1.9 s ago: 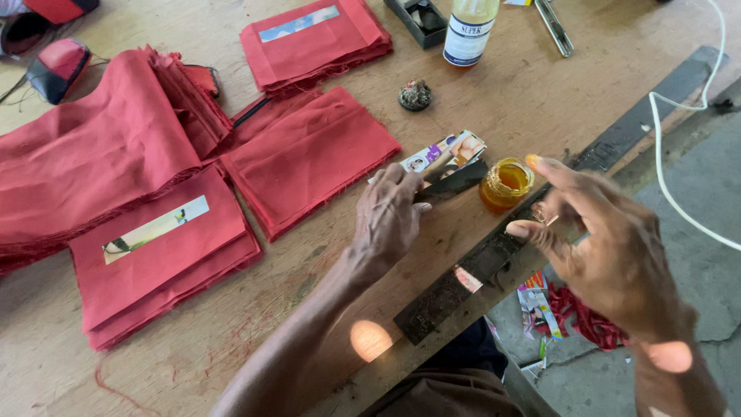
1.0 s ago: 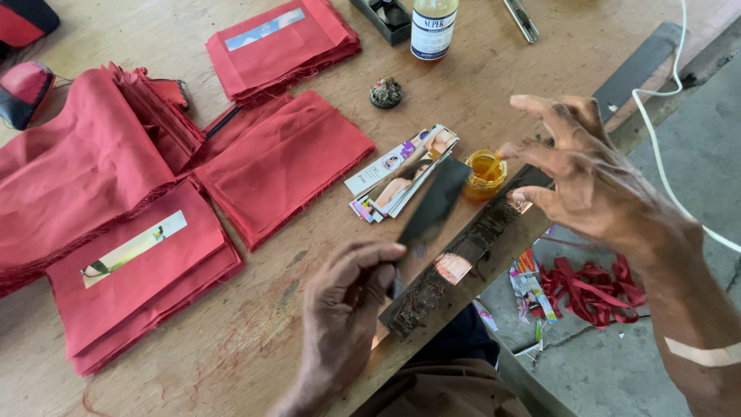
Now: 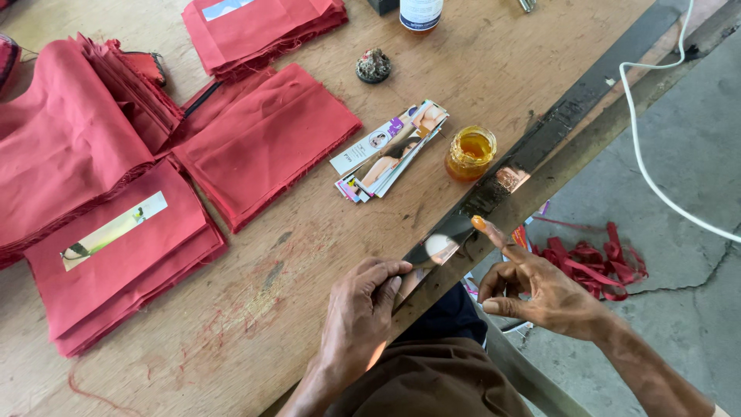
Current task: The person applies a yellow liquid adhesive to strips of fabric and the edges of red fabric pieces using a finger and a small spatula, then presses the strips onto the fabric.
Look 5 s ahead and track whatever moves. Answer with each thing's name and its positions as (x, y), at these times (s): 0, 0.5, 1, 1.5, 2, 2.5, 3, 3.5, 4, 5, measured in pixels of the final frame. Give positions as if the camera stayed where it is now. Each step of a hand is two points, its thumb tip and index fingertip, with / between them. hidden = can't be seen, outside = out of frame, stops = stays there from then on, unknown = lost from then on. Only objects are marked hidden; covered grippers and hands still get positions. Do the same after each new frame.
black printed card strip: (435, 253) (436, 249) (435, 246) (419, 256) stops
left hand: (400, 278)/(405, 267) (401, 281)/(408, 271) (400, 290)/(406, 275) (362, 296)/(365, 283) (353, 279)/(349, 264) (353, 280)/(349, 268) (367, 296)/(355, 263) (362, 294)/(346, 256) (337, 279)/(330, 254) (393, 313)/(373, 268)
right hand: (485, 306)/(485, 214) (471, 303)/(476, 213) (460, 331)/(445, 250) (432, 349)/(410, 280) (471, 306)/(466, 230) (467, 286)/(462, 200) (449, 314)/(427, 244) (426, 327)/(393, 264) (452, 312)/(401, 271) (480, 274)/(462, 213)

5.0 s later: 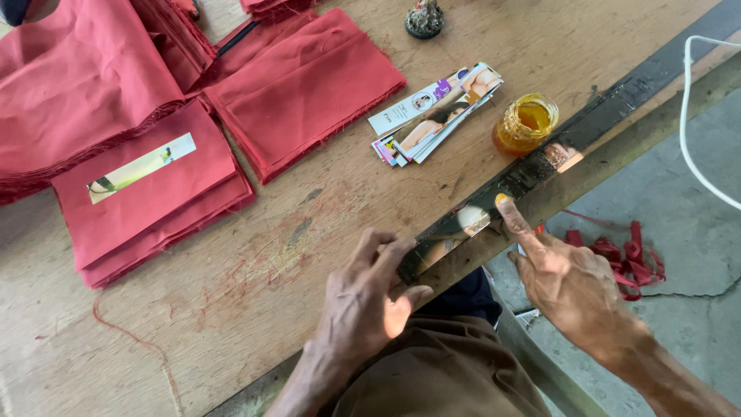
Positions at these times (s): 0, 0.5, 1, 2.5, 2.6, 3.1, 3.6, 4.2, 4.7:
left hand: (423, 290)/(408, 243) (407, 274)/(407, 247) (400, 298)/(403, 256) (407, 288)/(403, 261) (410, 289)/(406, 261) (412, 266)/(397, 229) (401, 259)/(390, 228) (419, 261)/(398, 224) (412, 248)/(391, 222)
right hand: (516, 262)/(509, 196) (471, 304)/(434, 245) (460, 309)/(423, 254) (447, 306)/(434, 251) (448, 305)/(433, 249) (448, 305)/(444, 249) (439, 293)/(450, 253) (427, 280)/(449, 246) (421, 293)/(446, 237)

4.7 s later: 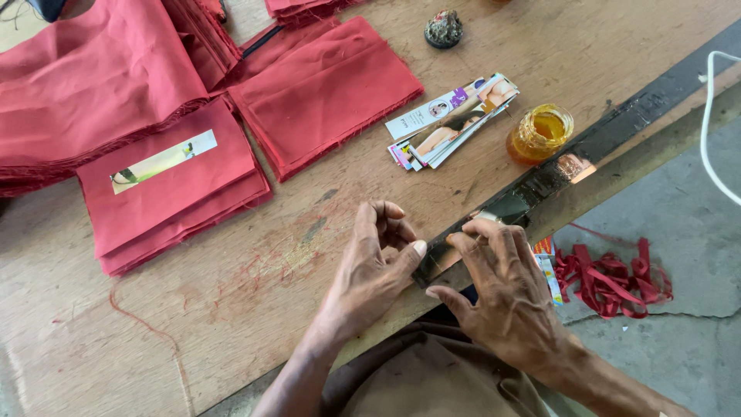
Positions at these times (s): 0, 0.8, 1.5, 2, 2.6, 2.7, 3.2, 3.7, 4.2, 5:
black printed card strip: (472, 235) (478, 234) (516, 224) (679, 88) (506, 215) (510, 211) (508, 206) (523, 195) (514, 226) (425, 258)
red rectangular fabric piece: (324, 94) (324, 94) (324, 94) (324, 94) (324, 94) (331, 84) (336, 76) (296, 5) (325, 234) (311, 241)
left hand: (421, 245)/(401, 218) (423, 231)/(409, 216) (434, 263)/(429, 245) (442, 271)/(431, 232) (330, 161)/(343, 122) (329, 141)/(331, 111) (313, 88)/(313, 80) (296, 91)/(308, 50) (326, 322)/(343, 275) (284, 279)/(275, 260)
right hand: (427, 289)/(455, 234) (416, 287)/(456, 253) (514, 230)/(529, 214) (710, 156)/(719, 139) (544, 224)/(557, 203) (550, 221)/(559, 197) (559, 209)/(571, 189) (591, 192)/(609, 175) (583, 222)/(598, 201) (481, 256)/(484, 229)

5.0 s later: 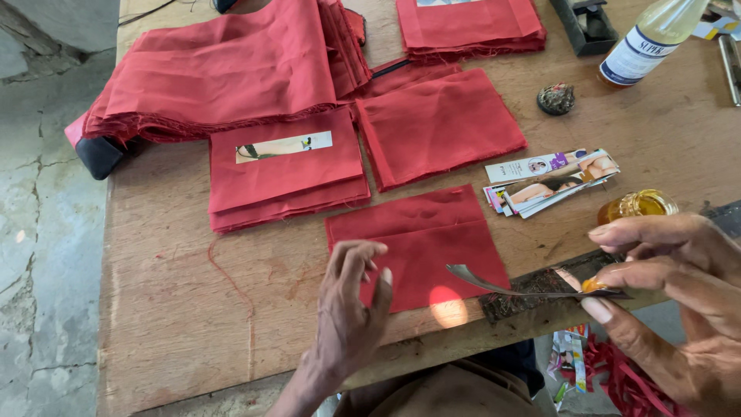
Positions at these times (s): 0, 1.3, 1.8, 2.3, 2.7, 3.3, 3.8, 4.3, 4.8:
black printed card strip: (533, 293) (648, 315) (672, 266) (645, 265) (624, 280) (509, 251) (407, 236) (395, 219) (394, 217)
left hand: (383, 275)/(381, 255) (390, 206)/(393, 205) (367, 217)/(362, 193) (356, 237)/(334, 182) (321, 213)/(318, 202) (428, 273)/(426, 270) (355, 250)/(345, 254) (351, 234)/(343, 237) (352, 232)/(343, 235)
right hand: (592, 305)/(604, 281) (641, 284)/(664, 264) (643, 287)/(666, 265) (646, 284)/(670, 262) (647, 283)/(668, 260) (590, 252)/(584, 240) (459, 229)/(466, 226) (444, 206)/(452, 206) (442, 203)/(451, 202)

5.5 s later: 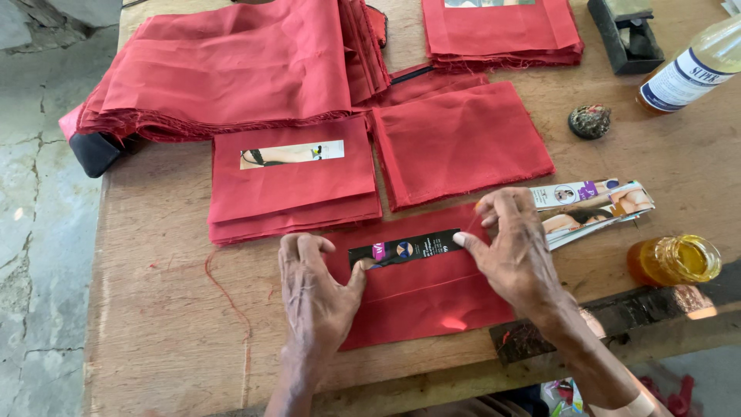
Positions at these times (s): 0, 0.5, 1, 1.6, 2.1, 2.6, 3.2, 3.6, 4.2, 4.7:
black printed card strip: (406, 249) (406, 252) (406, 252) (406, 252) (406, 252) (406, 252) (406, 252) (406, 252) (387, 295) (378, 283)
red rectangular fabric piece: (415, 276) (415, 276) (415, 276) (415, 276) (415, 276) (415, 276) (415, 276) (416, 279) (391, 304) (372, 298)
left hand: (364, 265)/(330, 248) (269, 248)/(228, 231) (288, 252)/(240, 231) (364, 261)/(305, 222) (356, 263)/(307, 226) (410, 289)/(379, 240) (358, 305)/(325, 260) (341, 274)/(336, 269) (374, 319)/(299, 233) (304, 289)/(239, 229)
right hand: (462, 237)/(481, 211) (622, 202)/(657, 180) (587, 234)/(627, 202) (423, 294)/(429, 239) (475, 282)/(490, 225) (468, 288)/(477, 233) (404, 292)/(417, 237) (469, 273)/(495, 213) (389, 324)/(359, 215) (439, 310)/(425, 213)

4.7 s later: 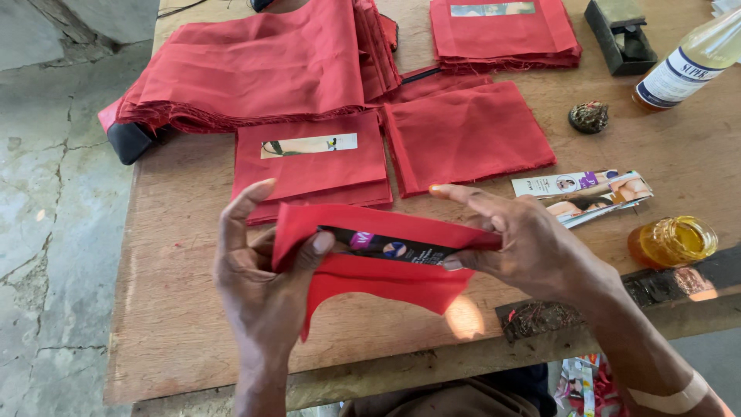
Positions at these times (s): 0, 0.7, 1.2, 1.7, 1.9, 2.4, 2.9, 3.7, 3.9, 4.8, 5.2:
black printed card strip: (391, 248) (428, 252) (455, 256) (310, 136) (308, 143) (306, 149) stops
red rectangular fabric piece: (386, 264) (450, 252) (462, 262) (312, 155) (310, 159) (310, 165) stops
left hand: (329, 239)/(273, 189) (442, 269)/(418, 142) (367, 271)/(360, 209) (257, 154)/(217, 115) (261, 157)/(218, 117) (257, 156)/(250, 121) (421, 208)/(402, 158) (476, 207)/(476, 207) (459, 192)/(467, 225) (482, 232)/(492, 226) (504, 242)/(518, 233)
right hand: (447, 265)/(434, 181) (474, 259)/(470, 191) (530, 239)/(551, 181) (385, 128)/(401, 81) (369, 131)/(387, 84) (391, 131)/(393, 94) (531, 181)/(421, 160) (573, 261)/(484, 195) (555, 281)/(479, 205) (649, 278)/(534, 208) (676, 250)/(534, 204)

